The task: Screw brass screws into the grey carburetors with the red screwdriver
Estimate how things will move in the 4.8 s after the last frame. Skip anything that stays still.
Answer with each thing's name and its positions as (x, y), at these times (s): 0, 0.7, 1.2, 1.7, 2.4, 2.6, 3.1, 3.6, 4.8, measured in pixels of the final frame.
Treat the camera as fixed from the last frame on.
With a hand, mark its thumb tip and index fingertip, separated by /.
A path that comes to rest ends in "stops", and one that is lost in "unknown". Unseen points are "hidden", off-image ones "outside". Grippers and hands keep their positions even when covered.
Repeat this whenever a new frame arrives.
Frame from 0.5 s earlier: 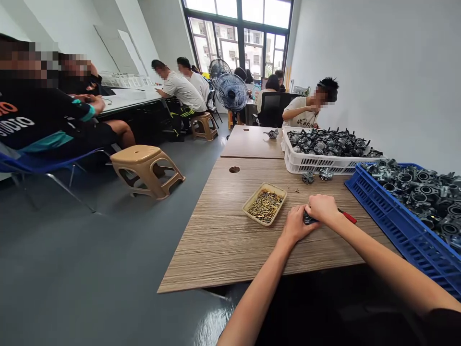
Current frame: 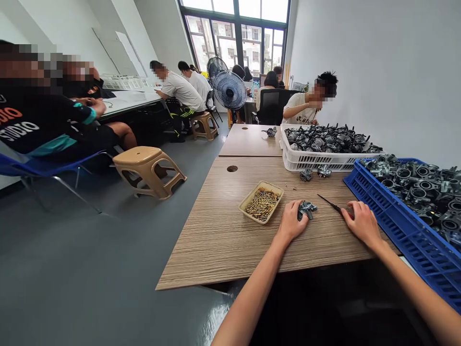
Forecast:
left hand: (304, 214)/(304, 202) (296, 207)/(300, 200) (265, 207)/(267, 208) (260, 209)/(260, 209) (262, 207)/(261, 209) (262, 207)/(262, 208) (263, 207)/(262, 209) (277, 200)/(275, 201) (308, 213)/(309, 212)
right hand: (342, 208)/(346, 207) (345, 218)/(344, 214) stops

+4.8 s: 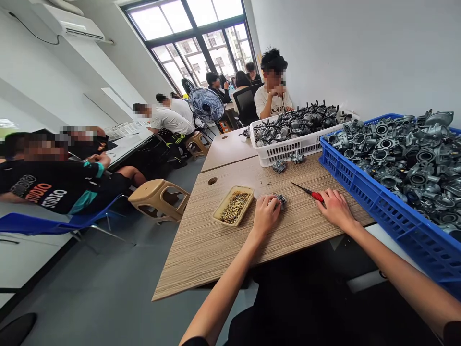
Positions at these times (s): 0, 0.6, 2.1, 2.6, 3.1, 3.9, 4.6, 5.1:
grey carburetor: (279, 202) (281, 202) (276, 201) (272, 198) (272, 197) (269, 200) stops
red-handled screwdriver: (312, 193) (315, 189) (301, 197) (298, 204) (305, 203) stops
left hand: (279, 203)/(280, 203) (284, 203)/(285, 202) (282, 202)/(273, 192) (274, 201)/(269, 192) (273, 197)/(271, 189) (271, 196)/(267, 195) stops
right hand: (318, 199)/(318, 196) (325, 188)/(320, 185) (314, 199)/(309, 193) (304, 207)/(303, 206) (307, 203)/(309, 206) (309, 205)/(314, 207) stops

